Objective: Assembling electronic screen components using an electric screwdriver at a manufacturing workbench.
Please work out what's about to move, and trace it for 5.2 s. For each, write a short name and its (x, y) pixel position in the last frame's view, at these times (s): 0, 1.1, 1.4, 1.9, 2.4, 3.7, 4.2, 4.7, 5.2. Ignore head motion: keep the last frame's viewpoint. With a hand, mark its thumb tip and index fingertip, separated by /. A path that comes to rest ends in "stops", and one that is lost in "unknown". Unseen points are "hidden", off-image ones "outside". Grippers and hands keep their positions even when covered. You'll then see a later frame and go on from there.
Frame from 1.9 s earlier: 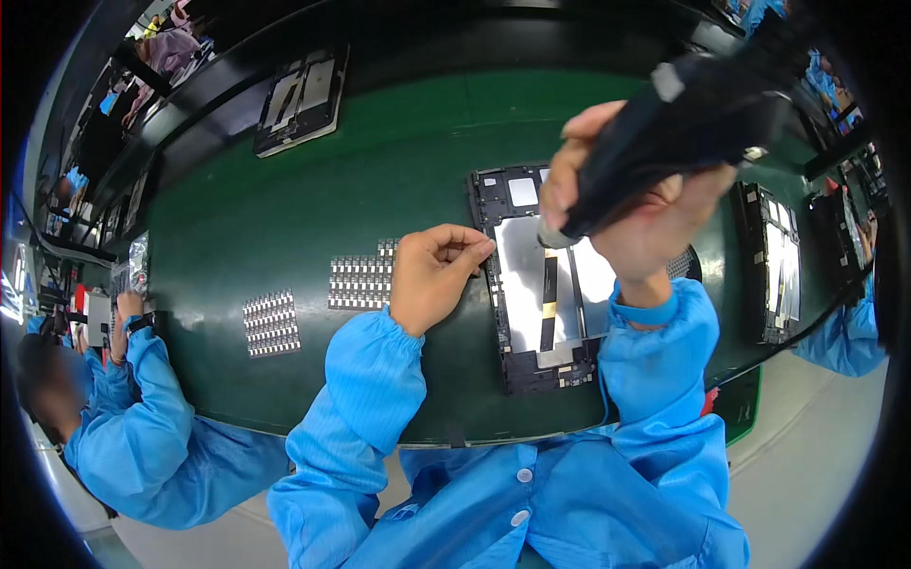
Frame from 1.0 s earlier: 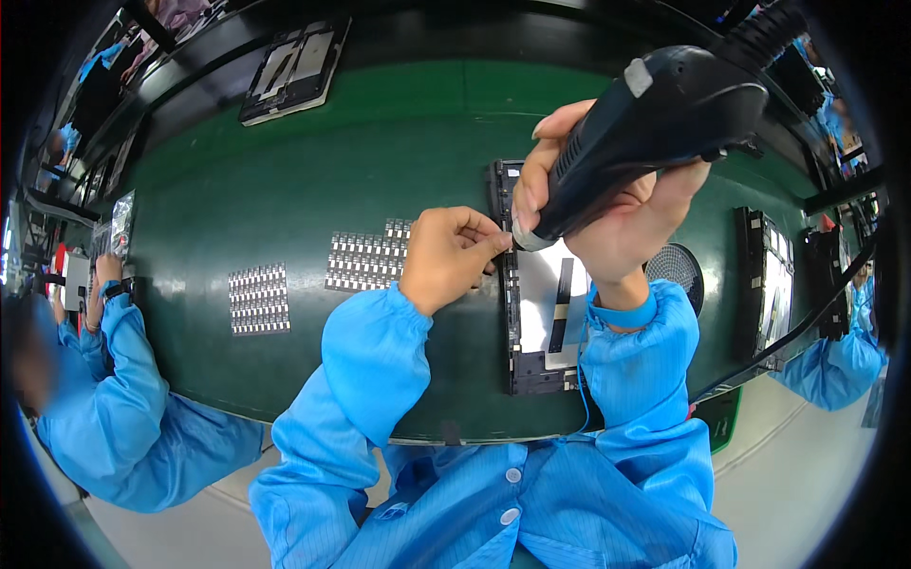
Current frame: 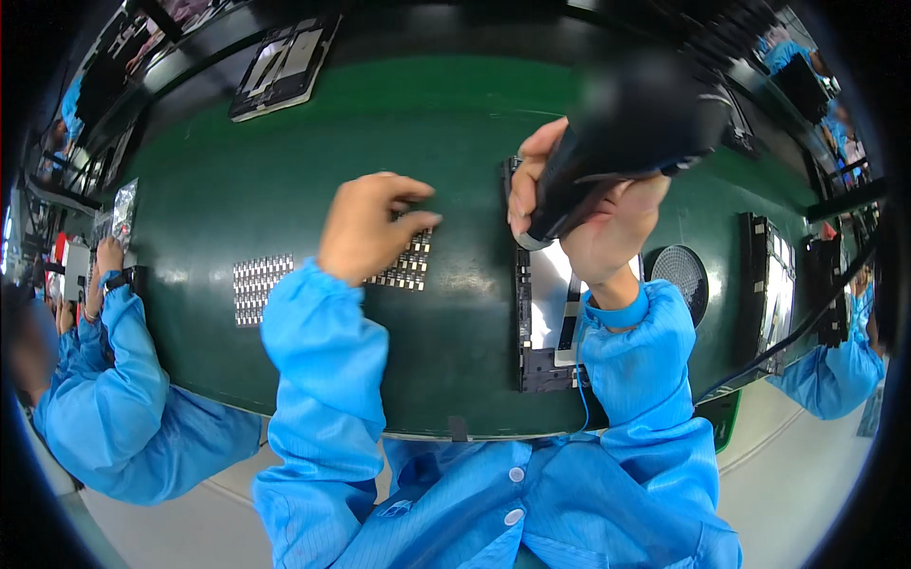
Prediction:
black electric screwdriver: (626, 142) (766, 244) (765, 244) (777, 225) (637, 107) (762, 230) (612, 306) (716, 385) (726, 329)
black and silver screen assembly: (562, 277) (562, 277) (562, 277) (562, 277) (562, 277) (541, 232) (362, 45) stops
black and silver screen assembly: (773, 289) (773, 289) (773, 289) (773, 289) (773, 289) (773, 289) (773, 289) (775, 304) (791, 209)
sheet of small metal clips: (399, 262) (443, 263) (438, 257) (361, 246) stops
left hand: (432, 219)/(427, 190) (443, 243)/(442, 231) (454, 250)/(460, 245) (496, 267)/(501, 262) (462, 228)/(457, 224) (536, 339)/(548, 304) (610, 149)/(626, 122) (728, 352)/(760, 339) (791, 222)/(825, 219)
right hand: (690, 194)/(524, 146) (704, 227)/(726, 223) (708, 226)/(721, 227) (709, 199)/(731, 183) (518, 137)/(542, 120) (662, 224)/(695, 201) (609, 410)/(594, 365) (693, 488)/(688, 454) (709, 447)/(696, 383)

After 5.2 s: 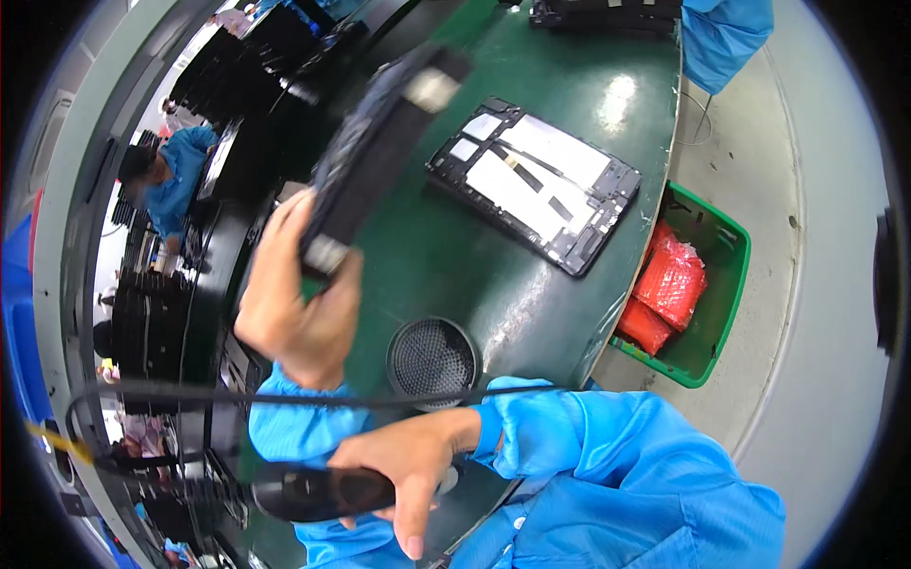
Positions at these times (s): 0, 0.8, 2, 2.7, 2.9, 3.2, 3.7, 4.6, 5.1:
black electric screwdriver: (335, 491) (374, 292) (318, 400) (257, 442) (249, 453) (252, 449) (262, 464) (329, 316) (328, 318)
black and silver screen assembly: (377, 156) (384, 445) stops
sheet of small metal clips: (327, 506) (327, 506) (327, 506) (327, 506) (327, 506) (327, 506) (327, 506) (347, 496) (339, 494)
left hand: (335, 246)/(309, 195) (461, 522)/(423, 508) (359, 485)/(357, 483) (353, 453)/(350, 454) (353, 453)/(354, 454) (353, 453)/(356, 454) (352, 454)/(354, 456) (333, 483)/(326, 482) (345, 481)/(339, 485)
right hand: (414, 556)/(366, 523) (347, 352)/(351, 326) (317, 409)/(306, 382) (282, 473)/(270, 459) (275, 478)/(259, 463) (277, 481)/(265, 465) (291, 496)/(278, 485) (318, 356)/(320, 335) (316, 364)/(329, 353)

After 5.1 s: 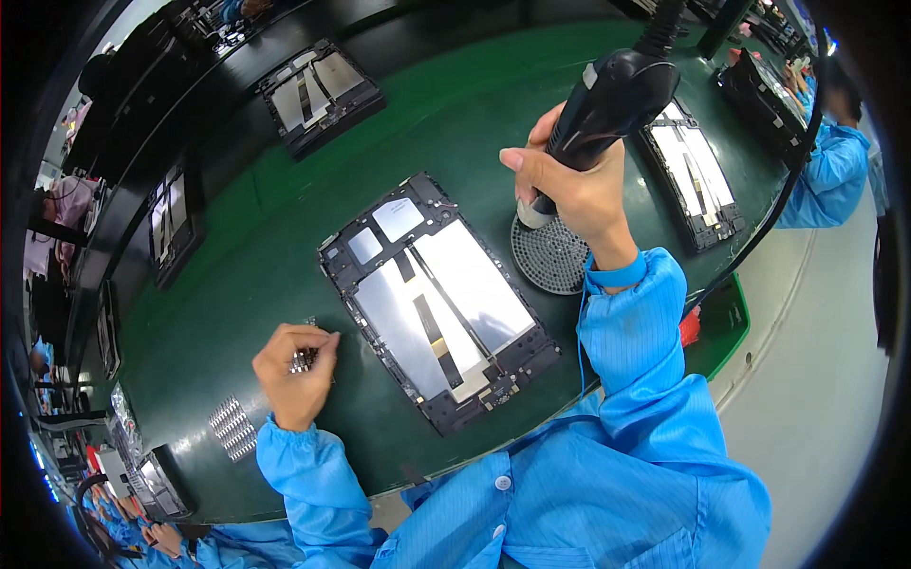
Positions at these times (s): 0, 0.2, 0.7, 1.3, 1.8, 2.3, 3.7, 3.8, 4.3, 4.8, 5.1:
black electric screwdriver: (598, 121) (599, 123) (389, 163) (331, 185) (329, 195) (324, 234) (334, 213) (337, 210) (405, 531) (602, 548) (778, 404)
black and silver screen assembly: (437, 302) (437, 302) (437, 302) (437, 302) (437, 302) (437, 302) (437, 302) (437, 302) (430, 307) (352, 170) (293, 106)
left hand: (332, 339)/(322, 341) (365, 353)/(361, 350) (364, 329)/(357, 325) (324, 315)/(322, 306) (333, 326)/(330, 314) (384, 332)/(378, 321) (349, 332)/(354, 312) (351, 332)/(355, 314) (451, 406)/(433, 374) (389, 261)/(370, 226) (298, 174)/(294, 163)
right hand: (506, 152)/(531, 153) (504, 154)/(527, 142) (325, 244)/(333, 201) (288, 267)/(296, 227) (289, 273)/(300, 231) (287, 310)/(293, 266) (295, 293)/(300, 259) (297, 288)/(302, 253) outside/(350, 556) outside outside/(869, 302)

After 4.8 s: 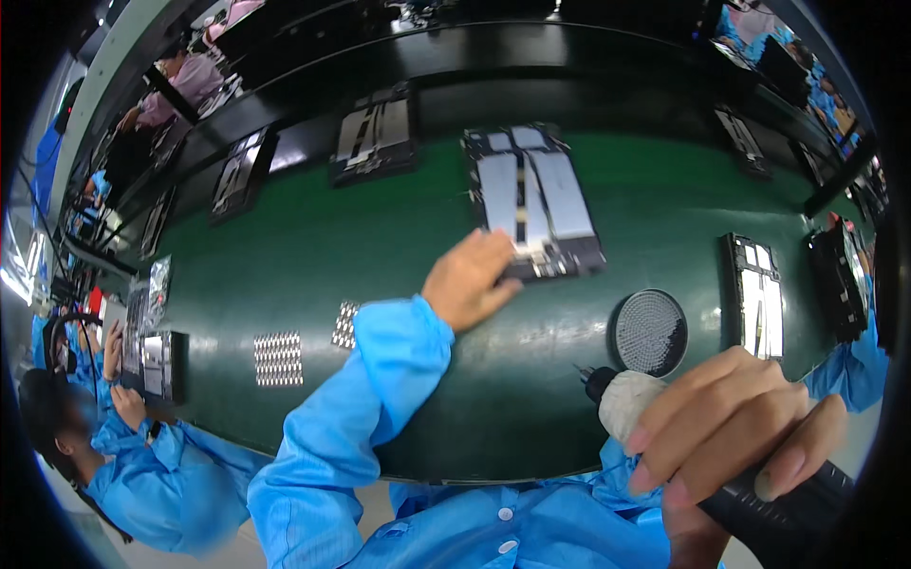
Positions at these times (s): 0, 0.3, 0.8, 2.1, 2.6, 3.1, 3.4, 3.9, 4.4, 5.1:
black electric screwdriver: (726, 469) (793, 425) (820, 373) (748, 261) (737, 254) (750, 274) (715, 271) (623, 232) (587, 222) (568, 244)
black and silver screen assembly: (532, 201) (495, 116) (493, 126) stops
black and silver screen assembly: (374, 132) (374, 132) (363, 129) (566, 326) (560, 336) stops
left hand: (514, 287)/(514, 251) (459, 173)/(459, 161) (336, 179)/(340, 157) (553, 442)/(566, 421) (524, 380)/(529, 370) (474, 352)/(471, 345) (498, 315)/(493, 310) (508, 308)/(501, 304) (511, 306)/(500, 307) (499, 299)/(491, 307)
right hand: (679, 558)/(782, 469) (729, 544)/(838, 391) (756, 476)/(818, 359) (688, 254)/(701, 253) (681, 251)/(694, 255) (704, 258)/(721, 248) (635, 263)/(667, 237) (528, 259)/(553, 236) (488, 257)/(513, 228) (462, 288)/(485, 270)

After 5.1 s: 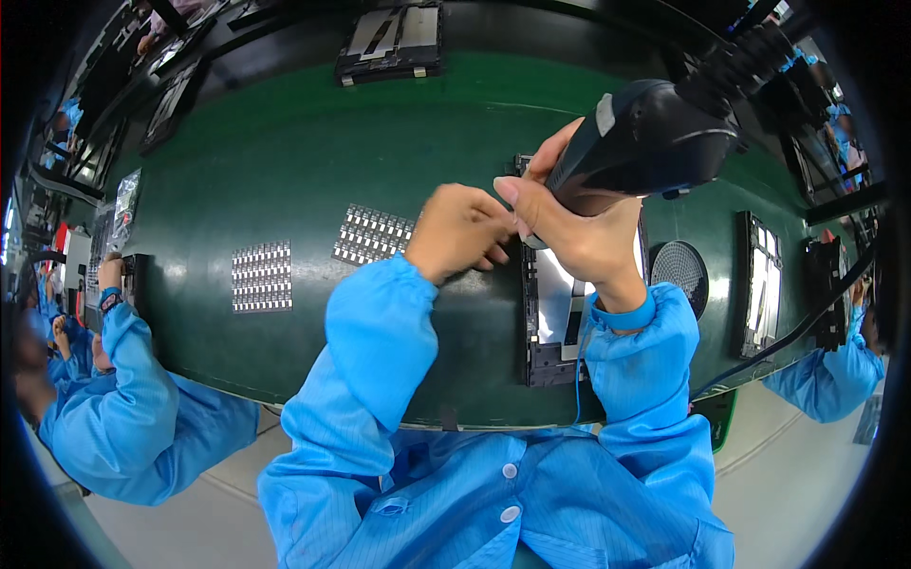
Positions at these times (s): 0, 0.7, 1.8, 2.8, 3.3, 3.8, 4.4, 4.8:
black electric screwdriver: (633, 154) (777, 268) (747, 246) (781, 246) (705, 166) (667, 134) (645, 115) (627, 114)
left hand: (516, 216)/(504, 225) (423, 403)/(420, 424) (630, 329)/(632, 362) (516, 272)/(494, 274) (544, 271)/(515, 279) (541, 276)/(520, 264) (546, 275)/(522, 266) (546, 276)/(523, 272)
right hand: (502, 184)/(535, 165) (744, 248)/(761, 232) (693, 224)/(718, 225) (730, 218)/(756, 212) (612, 160)/(638, 143) (566, 140)/(595, 119) (552, 124)/(576, 112) (520, 139)/(544, 126)

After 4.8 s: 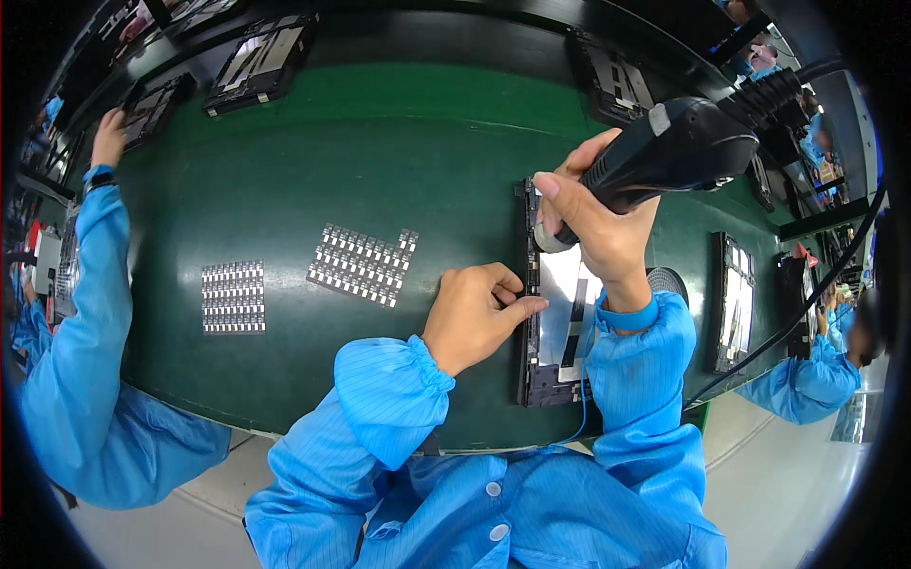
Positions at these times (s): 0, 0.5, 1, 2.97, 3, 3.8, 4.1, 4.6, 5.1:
black electric screwdriver: (648, 164) (732, 214) (705, 296) (724, 276) (724, 277) (743, 293) (766, 284) (745, 257) (759, 281)
black and silver screen assembly: (571, 292) (577, 293) (468, 73) (402, 44) stops
black and silver screen assembly: (615, 78) (615, 78) (615, 78) (615, 78) (615, 78) (615, 78) (615, 78) (536, 260) (557, 306)
left hand: (540, 305)/(515, 300) (563, 417)/(576, 387) (446, 137)/(437, 118) (387, 274)/(395, 245) (382, 261)/(390, 231) (417, 267)/(405, 258) (510, 303)/(503, 301) (526, 353)/(531, 357) (539, 405)/(545, 408)
right hand: (538, 177)/(562, 165) (800, 262)/(692, 147) (745, 324)/(677, 259) (754, 295)/(693, 247) (752, 294)/(691, 247) (768, 326)/(699, 261) (713, 273)/(731, 247) (695, 238)/(711, 222) (710, 257)/(722, 255)

